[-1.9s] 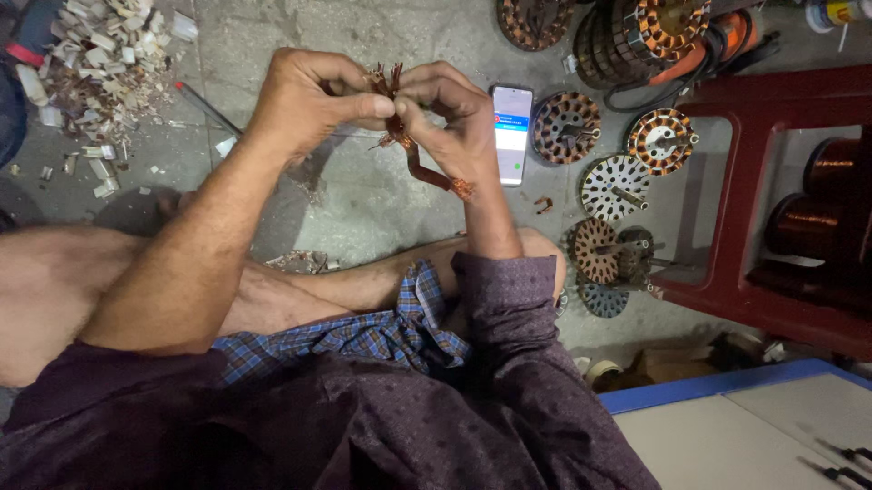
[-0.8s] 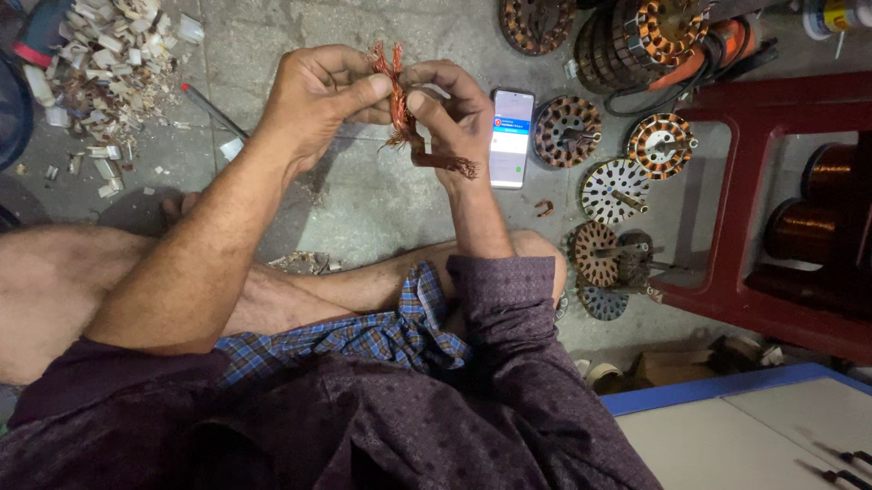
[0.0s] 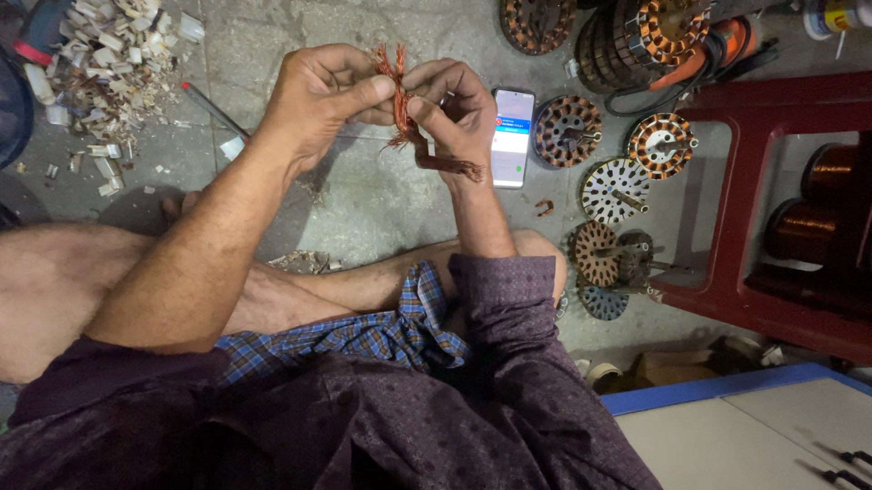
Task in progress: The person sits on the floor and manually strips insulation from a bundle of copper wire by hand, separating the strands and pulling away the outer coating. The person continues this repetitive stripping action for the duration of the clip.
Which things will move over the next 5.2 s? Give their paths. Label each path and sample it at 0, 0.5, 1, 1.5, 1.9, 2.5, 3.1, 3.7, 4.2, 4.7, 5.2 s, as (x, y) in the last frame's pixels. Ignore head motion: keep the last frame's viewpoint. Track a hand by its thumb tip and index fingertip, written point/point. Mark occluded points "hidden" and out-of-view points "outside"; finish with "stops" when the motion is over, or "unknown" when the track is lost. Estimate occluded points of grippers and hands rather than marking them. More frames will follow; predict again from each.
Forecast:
copper wire bundle: (406, 127) (408, 134) (408, 132) (401, 134) (409, 127) (406, 129) (395, 140) (385, 140) (376, 148) stops
left hand: (386, 83)/(383, 85) (391, 93)/(384, 94) (393, 94)/(383, 96) (390, 93)/(385, 87) (389, 88)/(383, 81) (385, 86)/(380, 80) (399, 110)/(391, 96) (390, 100)/(385, 87) (391, 110)/(379, 94) (395, 113)/(386, 102) (390, 116)/(382, 108)
right hand: (411, 100)/(428, 98) (407, 100)/(411, 103) (409, 99)/(410, 99) (406, 99)/(413, 102) (418, 94)/(417, 91) (419, 101)/(425, 97) (408, 98)/(417, 99) (410, 100)/(415, 86) (399, 111)/(409, 105) stops

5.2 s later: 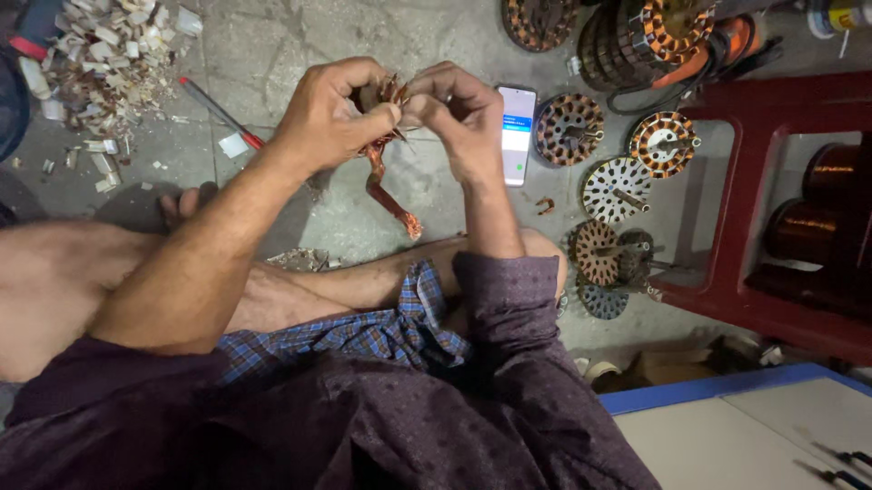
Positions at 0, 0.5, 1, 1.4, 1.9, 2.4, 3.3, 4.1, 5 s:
left hand: (394, 111)/(386, 102) (397, 109)/(394, 109) (393, 106)/(390, 96) (398, 116)/(399, 100) (386, 94)/(384, 82) (392, 112)/(393, 95) (390, 103)/(401, 94) (387, 92)/(401, 88) (397, 101)/(392, 93)
right hand: (417, 101)/(416, 96) (421, 87)/(425, 91) (414, 100)/(416, 92) (416, 111)/(419, 106) (423, 108)/(421, 105) (415, 106)/(419, 105) (417, 102)/(425, 107) (413, 93)/(427, 77) (416, 104)/(429, 81)

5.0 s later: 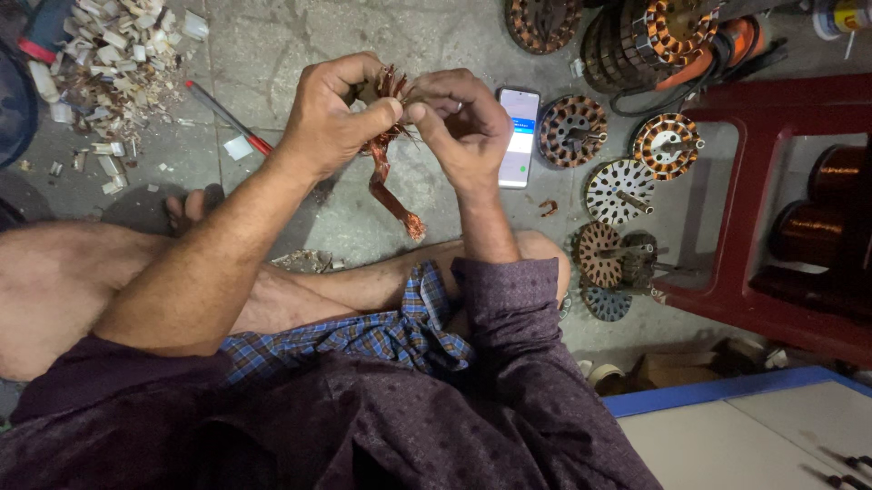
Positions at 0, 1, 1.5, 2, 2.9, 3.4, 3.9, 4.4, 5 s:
left hand: (398, 107)/(394, 99) (394, 102)/(389, 96) (397, 103)/(393, 95) (399, 103)/(388, 100) (406, 117)/(388, 109) (401, 105)/(401, 102) (387, 98)/(397, 97) (383, 91)/(395, 90) (402, 102)/(394, 97)
right hand: (417, 109)/(429, 86) (412, 107)/(419, 105) (409, 108)/(417, 70) (410, 104)/(420, 76) (416, 105)/(421, 103) (413, 104)/(424, 101) (411, 106)/(422, 99) (408, 108)/(422, 92) (413, 111)/(428, 89)

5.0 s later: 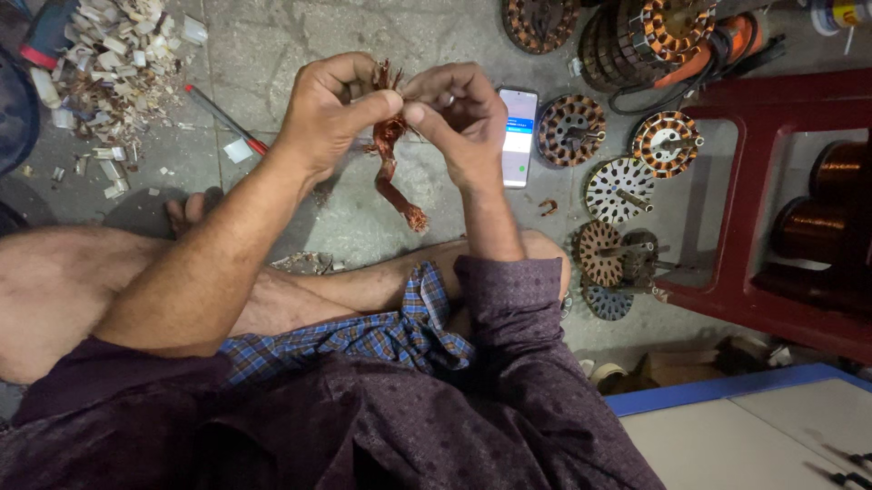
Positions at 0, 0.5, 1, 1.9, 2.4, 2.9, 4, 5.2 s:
left hand: (399, 101)/(392, 96) (396, 101)/(388, 98) (396, 100)/(390, 97) (397, 104)/(388, 105) (401, 105)/(385, 107) (403, 118)/(398, 112) stops
right hand: (411, 109)/(425, 88) (409, 110)/(418, 71) (408, 107)/(420, 77) (406, 109)/(413, 67) (407, 111)/(418, 69) (426, 101)/(429, 63) (412, 106)/(409, 81) (419, 110)/(430, 73)

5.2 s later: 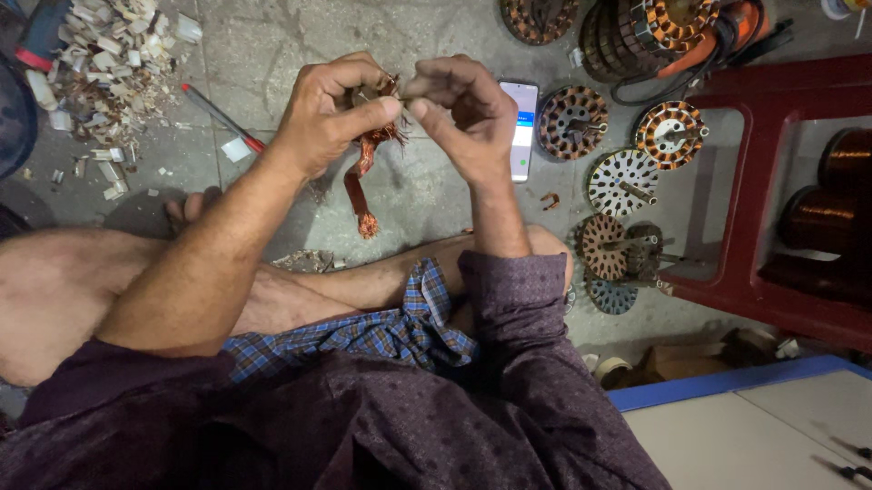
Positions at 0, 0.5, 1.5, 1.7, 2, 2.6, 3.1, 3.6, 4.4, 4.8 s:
left hand: (395, 110)/(391, 105) (402, 119)/(398, 112) (401, 117)/(397, 100) (409, 115)/(404, 107) (404, 114)/(398, 99) (398, 104)/(393, 96) (386, 96)/(384, 88) (389, 100)/(385, 92) (393, 99)/(375, 99) (392, 99)/(377, 101)
right hand: (416, 107)/(426, 69) (413, 108)/(440, 30) (419, 101)/(463, 26) (434, 111)/(439, 32) (414, 107)/(448, 23) (437, 88)/(468, 20) (405, 104)/(417, 71) (405, 104)/(419, 86) (406, 109)/(413, 68) (402, 108)/(416, 78)

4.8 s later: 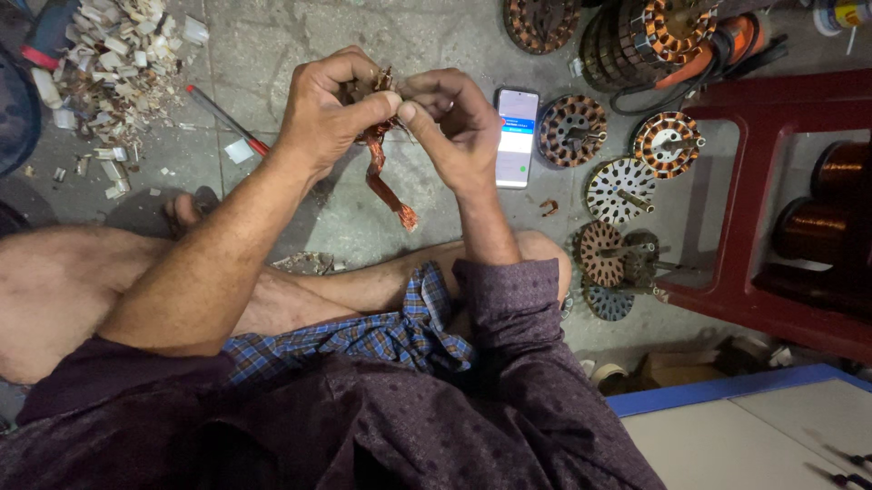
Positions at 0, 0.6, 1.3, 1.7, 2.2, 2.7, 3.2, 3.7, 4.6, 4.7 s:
copper wire bundle: (375, 142) (378, 144) (385, 141) (392, 137) (384, 133) (386, 131) (390, 145) (393, 149) (384, 132) (384, 131)
left hand: (396, 101)/(381, 103) (401, 103)/(383, 102) (402, 103)/(387, 89) (404, 101)/(394, 87) (395, 93)/(389, 80) (381, 76)/(376, 72) (406, 110)/(396, 87) (404, 120)/(402, 104) (391, 82)/(390, 77) (393, 85)/(391, 77)
right hand: (406, 110)/(419, 80) (408, 109)/(418, 75) (412, 98)/(410, 86) (424, 93)/(423, 90) (434, 84)/(422, 75) (406, 115)/(409, 109) (412, 107)/(413, 97) (414, 104)/(418, 107) (443, 89)/(427, 78) (439, 92)/(427, 77)

